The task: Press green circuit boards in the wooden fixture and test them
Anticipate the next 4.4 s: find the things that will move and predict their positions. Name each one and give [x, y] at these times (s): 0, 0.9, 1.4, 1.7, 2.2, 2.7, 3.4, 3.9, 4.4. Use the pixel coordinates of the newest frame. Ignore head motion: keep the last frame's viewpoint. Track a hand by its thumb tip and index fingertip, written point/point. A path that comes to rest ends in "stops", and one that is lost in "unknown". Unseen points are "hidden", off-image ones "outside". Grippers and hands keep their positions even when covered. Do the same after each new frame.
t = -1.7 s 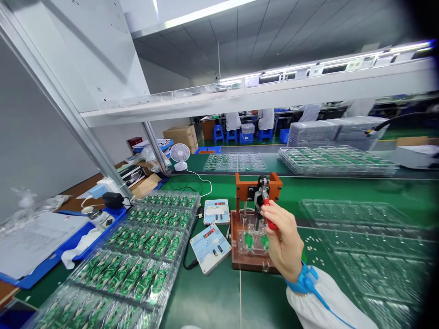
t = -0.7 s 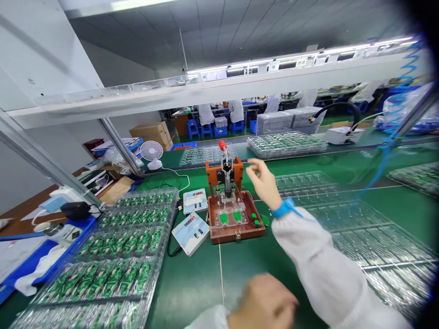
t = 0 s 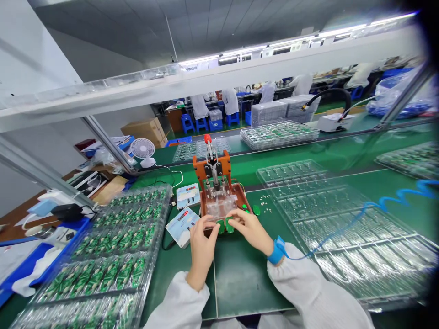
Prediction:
green circuit board: [230, 225] [345, 284] hidden hidden hidden hidden hidden hidden hidden
bunch of green circuit boards: hidden hidden hidden hidden [130, 274] [130, 279] [134, 274] [117, 280] [119, 281]
left hand: [216, 223]/[214, 218] [228, 247]/[228, 244] [228, 247]/[228, 250] [225, 261]/[224, 278] [133, 276]/[140, 269] [136, 277]/[137, 273] [139, 274]/[140, 265] [122, 271]/[121, 268] [126, 270]/[126, 272]
right hand: [229, 218]/[227, 218] [342, 273]/[331, 267] [306, 249]/[323, 268] [242, 251]/[254, 261] [245, 258]/[256, 263] [244, 258]/[257, 263] unknown

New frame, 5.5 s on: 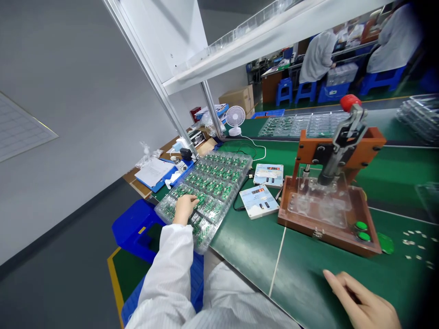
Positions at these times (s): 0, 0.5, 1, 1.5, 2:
bunch of green circuit boards: [192, 202] [196, 200] [197, 200] [301, 262] hidden
left hand: [198, 201]/[198, 199] [199, 201]/[199, 198] [205, 200]/[205, 195] [300, 267]/[305, 258] [293, 246]/[304, 249]
right hand: [324, 283]/[340, 297] [323, 283]/[338, 299] [327, 278]/[325, 279] [305, 264]/[300, 253] [340, 272]/[323, 257]

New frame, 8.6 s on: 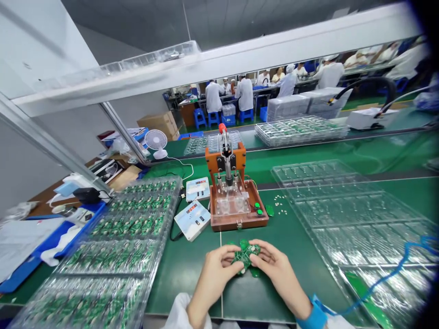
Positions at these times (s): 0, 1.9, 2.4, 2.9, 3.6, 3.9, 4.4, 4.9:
green circuit board: hidden hidden hidden [179, 258] [231, 258] [248, 236] [239, 204] [239, 204]
left hand: [243, 265]/[242, 252] [71, 258]/[74, 257] [79, 257]/[71, 263] [167, 254]/[167, 259] [225, 257]/[226, 244] [216, 242]/[219, 235] [211, 246]/[215, 243] [214, 239]/[214, 236]

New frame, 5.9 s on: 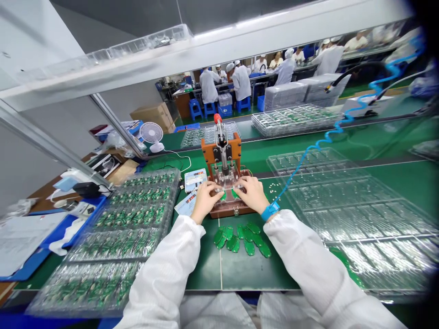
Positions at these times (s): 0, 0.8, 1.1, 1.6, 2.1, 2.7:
red-handled press lever: [217, 120] [216, 115] [216, 147] [222, 160] [224, 160] [226, 158]
left hand: [222, 192]/[222, 188] [232, 226]/[237, 220] [231, 225]/[237, 220] [230, 223]/[237, 219] [213, 204]/[215, 205] [203, 211]/[200, 185]
right hand: [235, 189]/[235, 188] [208, 98]/[203, 100] [220, 151]/[207, 132] [228, 178]/[218, 167] [228, 181]/[221, 167] [229, 180]/[221, 165]

